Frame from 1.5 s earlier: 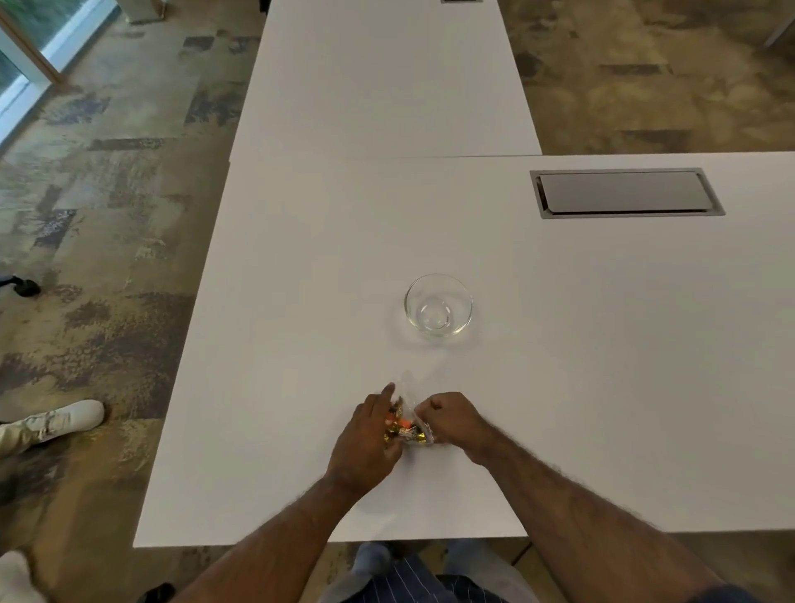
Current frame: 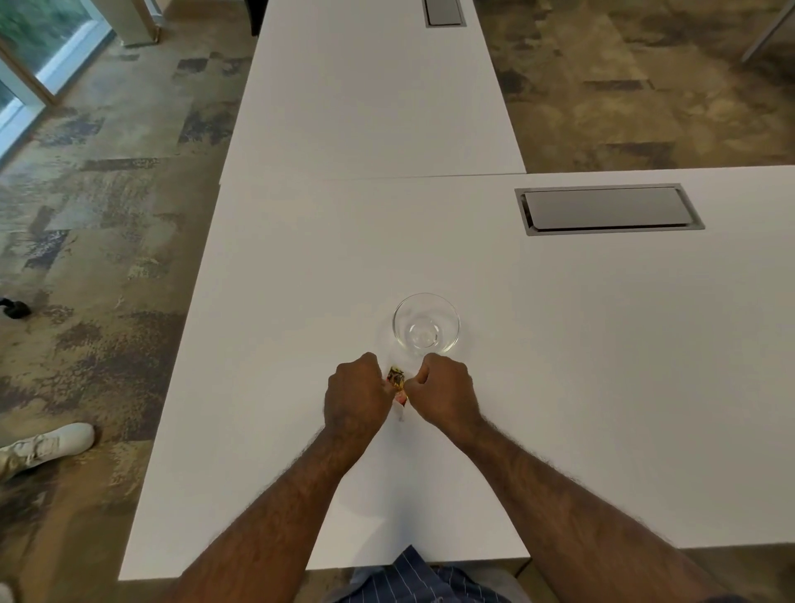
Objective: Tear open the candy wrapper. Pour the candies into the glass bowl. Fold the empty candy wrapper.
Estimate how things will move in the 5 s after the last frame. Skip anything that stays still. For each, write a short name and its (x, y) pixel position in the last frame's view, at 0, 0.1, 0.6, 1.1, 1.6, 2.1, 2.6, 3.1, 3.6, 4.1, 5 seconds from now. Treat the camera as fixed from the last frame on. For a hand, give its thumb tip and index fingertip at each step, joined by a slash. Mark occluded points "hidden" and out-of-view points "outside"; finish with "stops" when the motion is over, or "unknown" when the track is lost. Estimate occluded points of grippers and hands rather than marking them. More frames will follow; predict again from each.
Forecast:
clear plastic candy wrapper: (397, 388) (398, 384) (419, 364) (466, 335) (480, 299) (453, 321) (439, 322) (439, 308) (425, 327) (405, 404) (388, 459)
orange and gold candies: (397, 384) (398, 381) (428, 359) (463, 334) (482, 308) (458, 328) (430, 331) stops
left hand: (379, 378)/(374, 383) (373, 376)/(369, 378) (411, 340)/(400, 343) (442, 314)/(444, 314) (397, 318)/(379, 306) (396, 344)/(389, 319) (398, 343)/(392, 321) (404, 345)/(396, 327) (387, 326)/(396, 329) (374, 367)/(379, 380) (378, 417)/(379, 417)
right hand: (415, 380)/(422, 386) (420, 373)/(429, 377) (448, 335)/(440, 351) (462, 361)/(442, 354) (489, 328)/(478, 317) (475, 334)/(472, 326) (458, 314)/(451, 315) (460, 292)/(452, 293) (451, 350)/(457, 348) (426, 386)/(430, 381) (389, 415)/(390, 417)

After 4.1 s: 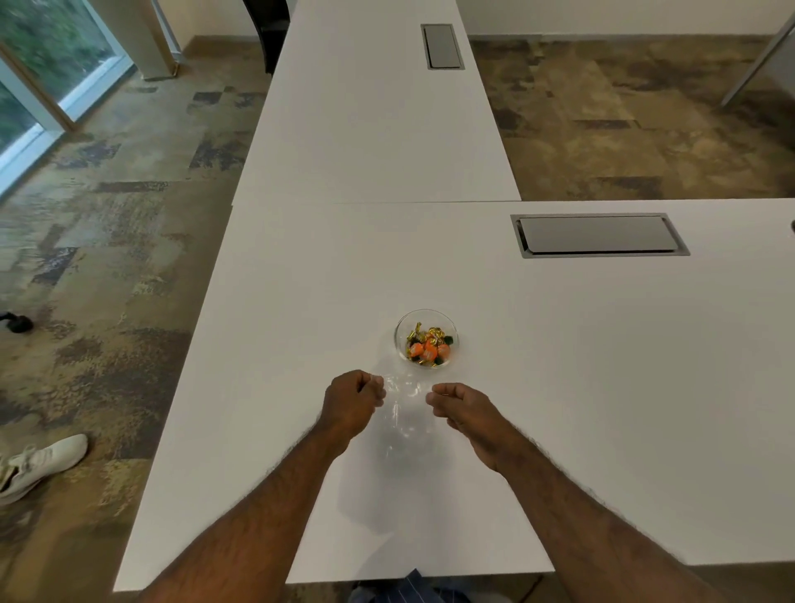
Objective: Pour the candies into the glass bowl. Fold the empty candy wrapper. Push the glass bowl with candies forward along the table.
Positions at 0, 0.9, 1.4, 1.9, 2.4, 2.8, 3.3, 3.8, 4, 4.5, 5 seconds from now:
clear plastic candy wrapper: (406, 413) (389, 467) (389, 473) (392, 464) (382, 472) (393, 475) (393, 475) (393, 475) (393, 475) hidden hidden
small glass bowl: (426, 338) (426, 338) (426, 338) (426, 338) (426, 338) (426, 338) (426, 338) (429, 339) (432, 341) (498, 318) (620, 291)
orange and gold candies: (429, 347) (429, 347) (429, 347) (429, 347) (429, 347) (429, 347) (429, 347) (430, 346) (434, 347) (497, 327) (614, 300)
left hand: (377, 378)/(381, 390) (379, 426)/(380, 427) (377, 428)/(379, 432) (372, 429)/(349, 403) (378, 477)/(365, 439) (382, 441)/(360, 400) (362, 326)/(382, 325) (397, 320)/(411, 319) (410, 322)/(418, 320) (472, 298)/(481, 295) (591, 267)/(602, 266)
right hand: (426, 396)/(430, 392) (390, 424)/(391, 426) (390, 434)/(390, 441) (406, 423)/(420, 400) (388, 483)/(394, 435) (396, 443)/(404, 401) (487, 328)/(463, 324) (448, 327)/(439, 322) (453, 327)/(444, 323) (518, 305)/(511, 302) (644, 278)/(634, 278)

